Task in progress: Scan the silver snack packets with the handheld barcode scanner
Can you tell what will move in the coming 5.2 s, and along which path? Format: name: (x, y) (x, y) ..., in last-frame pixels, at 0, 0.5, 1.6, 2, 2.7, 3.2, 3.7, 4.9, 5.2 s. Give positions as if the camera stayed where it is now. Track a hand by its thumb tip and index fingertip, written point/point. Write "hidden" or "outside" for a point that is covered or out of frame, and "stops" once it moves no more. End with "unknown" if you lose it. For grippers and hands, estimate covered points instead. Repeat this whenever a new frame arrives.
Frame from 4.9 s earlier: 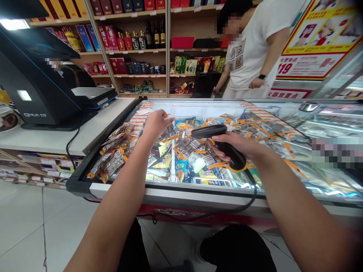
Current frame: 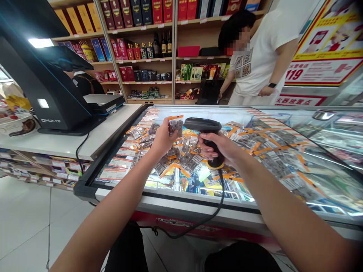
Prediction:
black handheld barcode scanner: (209, 138) (218, 131) (210, 145) (216, 137) (216, 136) (209, 148) (209, 148) (215, 137) (215, 137)
silver snack packet with orange edges: (176, 126) (192, 140) hidden hidden hidden hidden hidden hidden hidden
silver snack packet with orange edges: hidden hidden (177, 142) (181, 135) hidden hidden hidden hidden hidden
left hand: (176, 132)/(176, 123) (196, 143)/(192, 126) (173, 135)/(172, 137) (172, 129)/(171, 131) (165, 144)/(166, 143) (164, 133)/(164, 134) (166, 129)/(166, 130) (161, 144)/(165, 140) (159, 141)/(160, 139)
right hand: (198, 137)/(204, 143) (212, 126)/(211, 132) (197, 143)/(209, 151) (207, 133)/(209, 140) (207, 130)/(210, 137) (196, 146)/(204, 151) (194, 147)/(204, 153) (205, 131)/(206, 138) (205, 131)/(206, 138)

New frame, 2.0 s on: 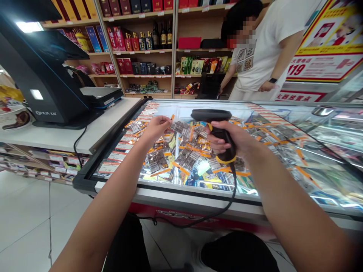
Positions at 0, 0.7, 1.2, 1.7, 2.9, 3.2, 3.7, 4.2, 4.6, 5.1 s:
black handheld barcode scanner: (218, 130) (218, 129) (210, 141) (210, 142) (216, 130) (217, 130) (215, 131) (212, 138) (210, 139) (212, 135)
silver snack packet with orange edges: hidden hidden hidden hidden hidden (156, 138) (166, 131) (171, 130) (172, 129) (177, 132)
left hand: (172, 122)/(171, 124) (164, 138)/(166, 137) (164, 126)/(164, 128) (166, 123)/(166, 124) (161, 138)/(165, 134) (159, 136)/(160, 134) (163, 123)/(165, 118) (166, 121)/(163, 115) (167, 121)/(164, 116) (178, 133)/(180, 118)
right hand: (209, 125)/(210, 133) (209, 122)/(211, 130) (197, 139)/(204, 145) (195, 141)/(205, 147) (207, 124)/(207, 131) (207, 124)/(207, 132) (206, 124)/(208, 132) (198, 133)/(206, 141) (198, 134)/(205, 144) (200, 130)/(204, 139)

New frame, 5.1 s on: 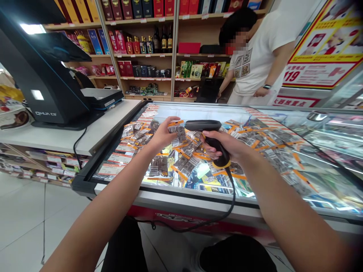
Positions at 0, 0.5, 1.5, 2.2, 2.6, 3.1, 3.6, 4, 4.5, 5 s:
silver snack packet with orange edges: (178, 134) (179, 135) (180, 141) hidden hidden hidden hidden hidden hidden hidden
silver snack packet with orange edges: (159, 166) (159, 166) (159, 166) (169, 146) (172, 133) (165, 134) (166, 143) (166, 143) (166, 143) hidden
silver snack packet with orange edges: hidden hidden hidden hidden hidden hidden (144, 134) (151, 135) (158, 128) (167, 127)
left hand: (178, 136)/(181, 121) (176, 135)/(181, 118) (178, 159)/(173, 141) (172, 141)/(173, 133) (174, 129)/(175, 120) (163, 130)/(162, 120) (148, 134)/(144, 129) (153, 138)/(151, 133) (156, 110)/(159, 119) (161, 104)/(175, 112)

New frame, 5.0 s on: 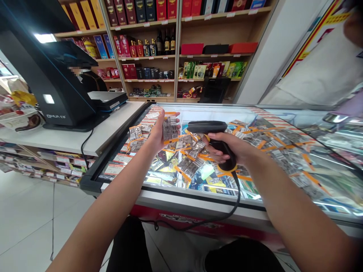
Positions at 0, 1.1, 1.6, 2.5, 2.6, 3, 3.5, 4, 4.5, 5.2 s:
silver snack packet with orange edges: (170, 128) (171, 141) (190, 142) hidden hidden hidden hidden hidden hidden hidden
silver snack packet with orange edges: hidden (135, 133) (135, 133) (135, 133) (135, 133) (135, 133) (166, 129) (165, 131) (162, 128) (169, 133)
left hand: (164, 106)/(178, 113) (178, 141)/(168, 140) (195, 143)/(188, 143) (153, 135)/(153, 133) (153, 134)/(153, 132) (152, 130)/(150, 129) (160, 120)/(160, 127) (161, 115)/(162, 121) (160, 111)/(166, 109) (175, 133)/(165, 130)

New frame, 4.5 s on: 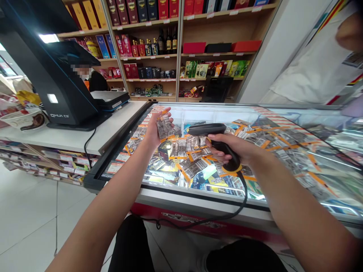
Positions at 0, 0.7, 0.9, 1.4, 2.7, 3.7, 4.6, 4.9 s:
black handheld barcode scanner: (217, 142) (221, 138) (222, 138) (225, 131) (220, 135) (222, 133) (221, 137) (213, 143)
silver snack packet with orange edges: (165, 127) (171, 132) (176, 139) hidden hidden hidden hidden hidden
silver snack packet with orange edges: hidden hidden hidden hidden (171, 121) (176, 145) (174, 149) hidden
silver snack packet with orange edges: hidden hidden hidden (136, 145) (136, 145) (136, 145) (147, 131) (159, 129)
left hand: (163, 110)/(168, 109) (177, 132)/(167, 129) (184, 143)/(170, 139) (187, 139)/(178, 133) (177, 124)/(166, 117) (181, 131)/(168, 140) (150, 141)/(144, 126) (164, 139)/(155, 122)
right hand: (207, 136)/(211, 147) (209, 131)/(210, 139) (210, 131)/(210, 138) (216, 124)/(216, 131) (210, 129)/(214, 138) (213, 126)/(213, 133) (210, 129)/(216, 138) (202, 139)/(205, 147)

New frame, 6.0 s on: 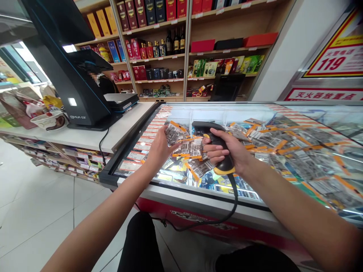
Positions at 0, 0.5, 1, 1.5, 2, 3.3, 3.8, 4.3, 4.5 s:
black handheld barcode scanner: (216, 141) (224, 135) (227, 133) (218, 146) (215, 148) (208, 165) (206, 149) (202, 145) (180, 137)
silver snack packet with orange edges: (175, 134) (181, 143) (178, 144) hidden hidden hidden hidden hidden hidden
silver snack packet with orange edges: hidden hidden (157, 155) (167, 119) (168, 125) hidden hidden hidden hidden
left hand: (179, 145)/(169, 127) (187, 150)/(181, 130) (157, 157)/(156, 145) (177, 122)/(160, 109) (177, 125)/(162, 116) (186, 180)/(140, 125) (215, 162)/(199, 175) (205, 160)/(200, 159) (187, 155)/(184, 150)
right hand: (208, 130)/(210, 140) (216, 125)/(216, 132) (219, 125)/(219, 131) (206, 138)/(208, 147) (201, 141)/(207, 151) (260, 175)/(346, 129) (285, 181)/(298, 165) (267, 182)/(272, 173) (266, 183)/(269, 173)

